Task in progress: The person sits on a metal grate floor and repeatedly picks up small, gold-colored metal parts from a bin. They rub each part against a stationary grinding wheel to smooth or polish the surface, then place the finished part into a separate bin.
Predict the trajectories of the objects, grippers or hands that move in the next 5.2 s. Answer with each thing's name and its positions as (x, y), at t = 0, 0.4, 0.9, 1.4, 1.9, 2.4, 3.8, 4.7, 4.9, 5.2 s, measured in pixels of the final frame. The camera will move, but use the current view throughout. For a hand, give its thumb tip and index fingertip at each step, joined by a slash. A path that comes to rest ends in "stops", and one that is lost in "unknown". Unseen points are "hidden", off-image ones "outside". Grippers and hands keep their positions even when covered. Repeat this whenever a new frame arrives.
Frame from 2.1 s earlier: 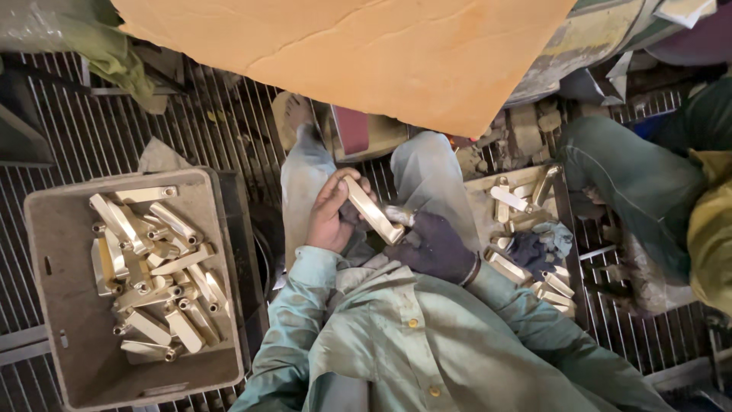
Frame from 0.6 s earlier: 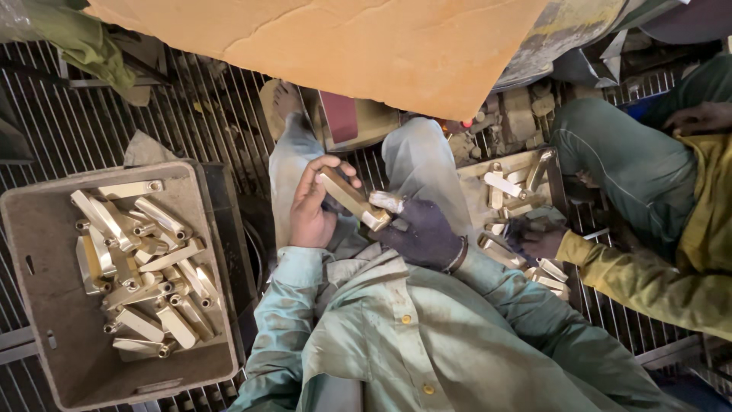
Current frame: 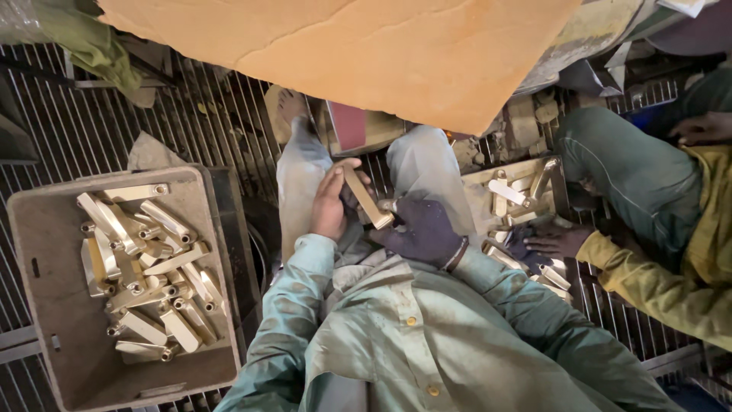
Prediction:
brass lever handle: (366, 198) (364, 175) (365, 163) (362, 156) (361, 155) (360, 155) (376, 211) (364, 163) (361, 158) (361, 154)
left hand: (339, 169)/(355, 162) (345, 162)/(361, 154) (344, 151)/(359, 149) (343, 141)/(353, 135) (335, 133)/(348, 126) (344, 133)/(356, 129) (343, 188)/(359, 169) (341, 150)/(352, 146) (338, 144)/(347, 139) (340, 136)/(352, 135)
right hand: (375, 239)/(382, 214) (369, 204)/(383, 194) (360, 173)/(377, 173) (353, 160)/(362, 156) (353, 161)/(360, 153) (352, 162)/(364, 158) (397, 251)/(392, 215) (359, 170)/(376, 169) (350, 159)/(363, 159) (347, 156)/(362, 156)

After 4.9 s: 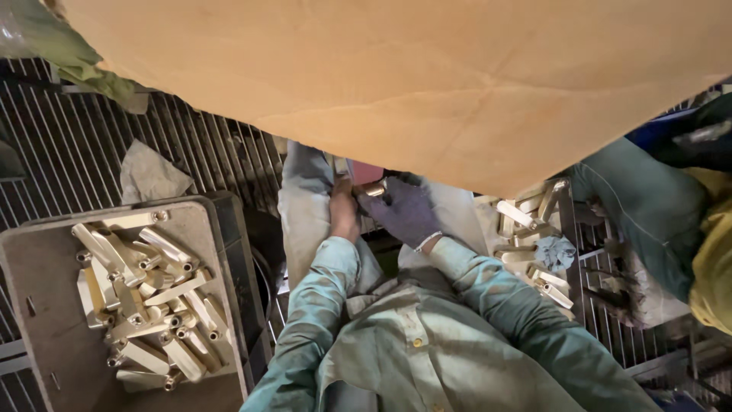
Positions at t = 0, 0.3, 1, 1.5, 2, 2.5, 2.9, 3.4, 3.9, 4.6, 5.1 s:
brass lever handle: (372, 189) (371, 184) (382, 233) (419, 250) (421, 260) (413, 266) (408, 268) (387, 256) (399, 261) (388, 245) (372, 210)
small dark gray pad: hidden hidden (360, 250) hidden hidden hidden (370, 244) (356, 229) (363, 236) (362, 233) (354, 211)
left hand: (346, 171)/(355, 165) (349, 163)/(361, 162) (346, 225)/(351, 205) (397, 285)/(392, 256) (316, 267)/(307, 253) (330, 261)/(319, 239) (386, 248)/(376, 221) (362, 231)/(363, 210) (369, 242)/(367, 221) (368, 239)/(368, 215) (358, 205)/(362, 192)
right hand: (363, 197)/(375, 194) (358, 190)/(373, 186) (411, 256)/(404, 229) (450, 248)/(426, 222) (436, 246)/(406, 235) (428, 251)/(396, 244) (411, 248)/(388, 254) (393, 280)/(383, 274) (417, 283)/(386, 274) (394, 276)/(379, 257) (377, 242)/(374, 228)

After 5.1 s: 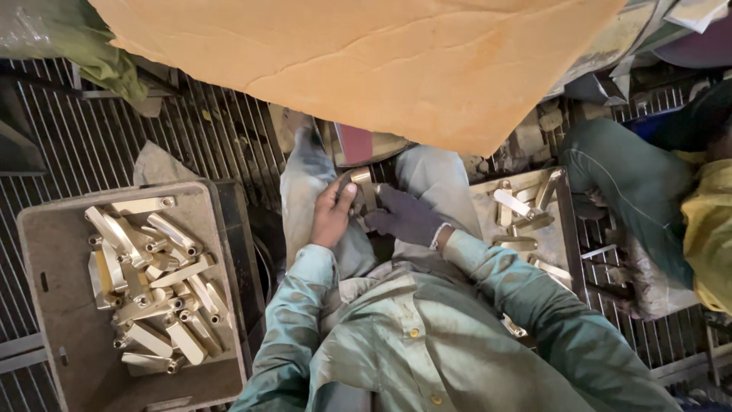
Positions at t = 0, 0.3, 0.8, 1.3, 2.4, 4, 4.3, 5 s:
left hand: (353, 186)/(357, 175) (350, 180)/(354, 171) (349, 168)/(356, 174) (350, 161)/(359, 159) (351, 156)/(359, 155) (385, 160)/(378, 147) (389, 162)/(382, 150) (349, 179)/(352, 165)
right hand: (369, 218)/(367, 206) (365, 213)/(360, 207) (366, 188)/(363, 197) (361, 185)/(361, 192) (360, 170)/(356, 171) unknown

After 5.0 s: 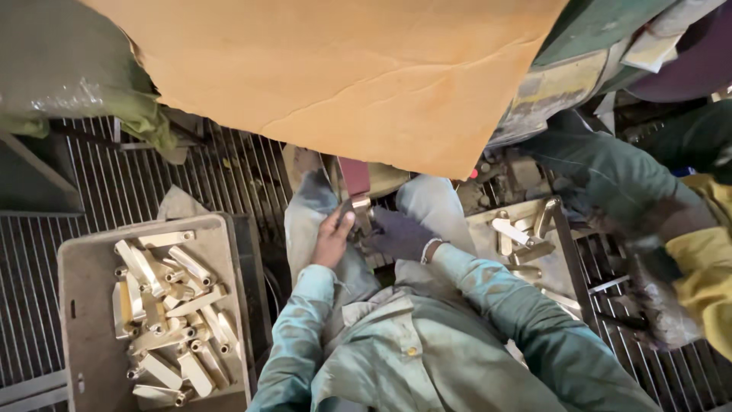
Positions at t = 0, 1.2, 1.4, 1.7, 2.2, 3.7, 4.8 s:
brass lever handle: (364, 215) (364, 214) (365, 217) (366, 216) (364, 216) (386, 231) (376, 201)
small dark gray pad: (345, 213) (349, 215) (349, 216) (350, 213) hidden (357, 219) (365, 222)
left hand: (351, 213)/(354, 200) (352, 197)/(359, 198) (356, 206)/(362, 205) (355, 210)/(357, 201) (353, 196)/(363, 199) (355, 220)/(364, 209) (360, 202)/(370, 201)
right hand: (367, 241)/(367, 223) (362, 220)/(357, 223) (370, 243)/(368, 239) (366, 240)/(362, 223) (363, 210)/(359, 216) (394, 248)/(398, 217) (384, 209)/(383, 188)

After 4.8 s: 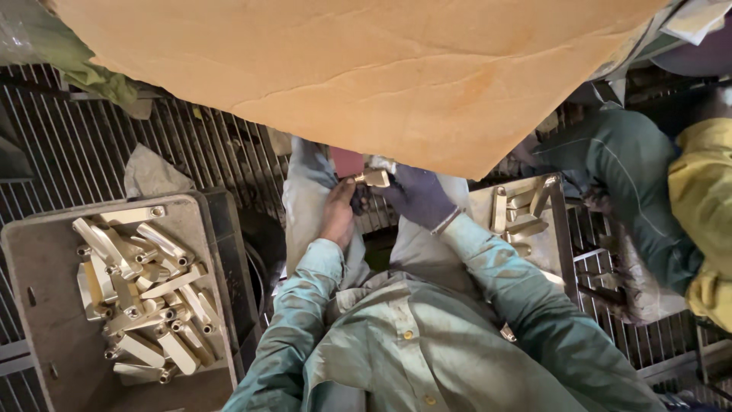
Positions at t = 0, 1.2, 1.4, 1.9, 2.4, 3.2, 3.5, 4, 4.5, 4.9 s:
brass lever handle: (369, 179) (360, 176) (362, 171) (361, 177) (359, 183) (402, 237) stops
small dark gray pad: (357, 199) (359, 196) (358, 196) (357, 199) (357, 205) (348, 230) stops
left hand: (351, 177)/(362, 175) (350, 177)/(361, 174) (348, 178)/(360, 173) (349, 181)/(363, 180) (347, 191)/(361, 190) (348, 234)/(353, 208) (354, 236)/(357, 211) (358, 241)/(354, 212) stops
right hand: (379, 191)/(379, 168) (370, 161)/(371, 148) (369, 153)/(372, 137) (363, 145)/(367, 126) (363, 172)/(356, 162) (404, 252)/(402, 220) (409, 258)/(405, 224) stops

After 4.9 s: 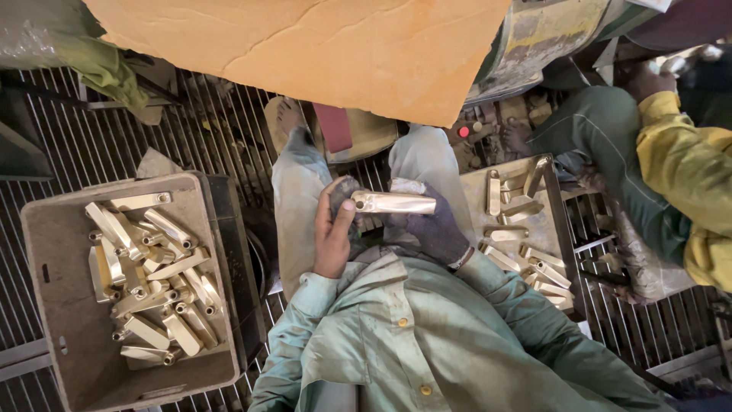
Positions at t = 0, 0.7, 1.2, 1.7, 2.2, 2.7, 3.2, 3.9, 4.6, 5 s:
brass lever handle: (392, 204) (486, 173) (507, 212) hidden hidden hidden hidden hidden hidden hidden
brass lever handle: hidden hidden hidden hidden hidden (125, 256) (193, 236) (371, 190) (350, 194) (348, 204)
small dark gray pad: (341, 196) (349, 204) (346, 207) (235, 216) (123, 256) (138, 269) (166, 246) (319, 191) (312, 184) (313, 188)
left hand: (349, 201)/(347, 179) (362, 208)/(356, 186) (365, 212)/(357, 184) (250, 208)/(238, 197) (136, 242)/(109, 243) (148, 250)/(130, 263) (203, 225)/(172, 230) (334, 185)/(327, 176) (318, 178)/(324, 171) (315, 183)/(326, 172)
right hand: (395, 218)/(394, 192) (500, 181)/(485, 177) (540, 199)/(513, 203) (509, 164)/(503, 174) (411, 169)/(410, 156) (403, 168)/(402, 157) (347, 211)/(339, 187) (391, 176)/(386, 153) (367, 218)/(362, 189) (370, 241)/(368, 200)

